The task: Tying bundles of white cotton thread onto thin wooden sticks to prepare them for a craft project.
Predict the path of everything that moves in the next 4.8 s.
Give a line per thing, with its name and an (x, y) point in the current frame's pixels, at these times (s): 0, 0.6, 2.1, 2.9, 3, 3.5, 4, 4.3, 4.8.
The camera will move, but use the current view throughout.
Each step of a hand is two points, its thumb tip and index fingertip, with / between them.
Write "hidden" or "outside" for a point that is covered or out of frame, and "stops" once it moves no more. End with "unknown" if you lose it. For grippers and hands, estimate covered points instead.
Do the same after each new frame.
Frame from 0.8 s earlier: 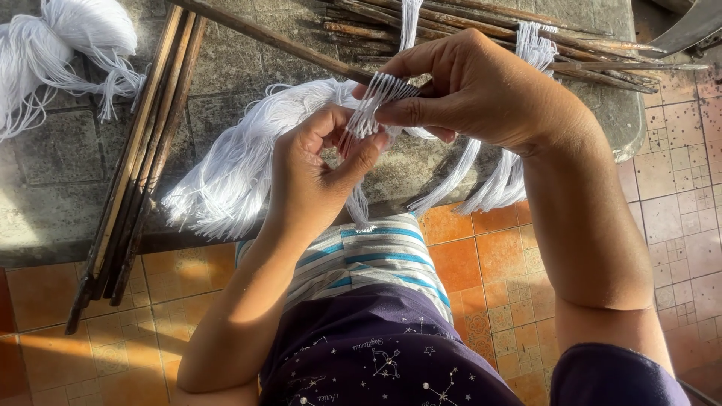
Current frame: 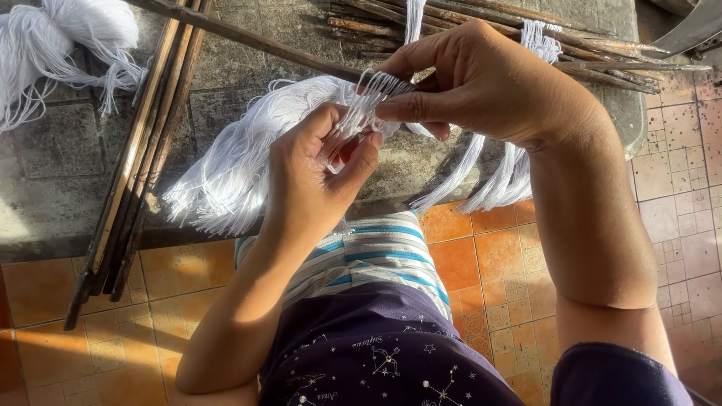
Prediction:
wooden stick with white thread loops: (370, 79) (364, 84) (532, 31) (543, 36) (543, 36) (543, 36) hidden hidden hidden
wooden stick with narrow white thread bundle: (463, 2) (463, 2) (463, 2) (463, 2) outside outside outside (399, 26) (355, 74)
left hand: (374, 136)/(363, 144) (360, 141)/(344, 141) (509, 151)/(543, 136) (412, 13)/(420, 9) outside outside outside (329, 106)/(285, 109) (317, 92)/(361, 69)
right hand: (384, 115)/(366, 84) (383, 127)/(355, 93) (558, 36)/(559, 24) (495, 70)/(526, 12) (495, 65)/(507, 29) (509, 50)/(510, 36) (633, 89)/outside (459, 64)/(444, 36) (431, 110)/(430, 102)

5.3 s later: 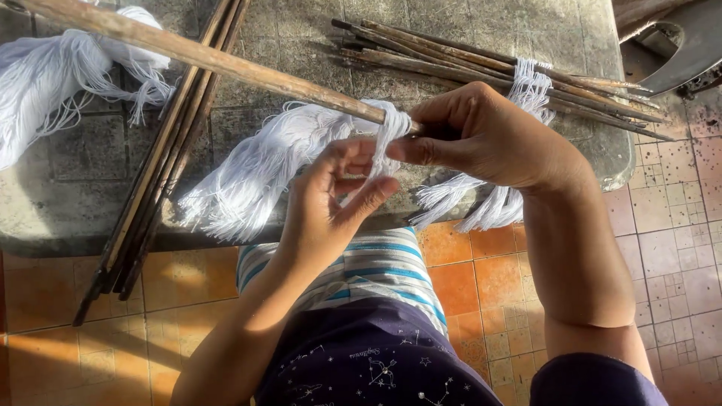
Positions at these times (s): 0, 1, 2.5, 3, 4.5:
wooden stick with narrow white thread bundle: (389, 118) (395, 110) (401, 101) (396, 105) (546, 47)
left hand: (390, 187)/(379, 158) (361, 154)/(365, 152) (367, 148)/(361, 146) (373, 149)/(368, 135) (513, 164)/(534, 163)
right hand: (394, 155)/(442, 168) (380, 139)/(440, 141) (387, 127)/(419, 139) (383, 131)/(406, 146) (577, 55)/(582, 39)

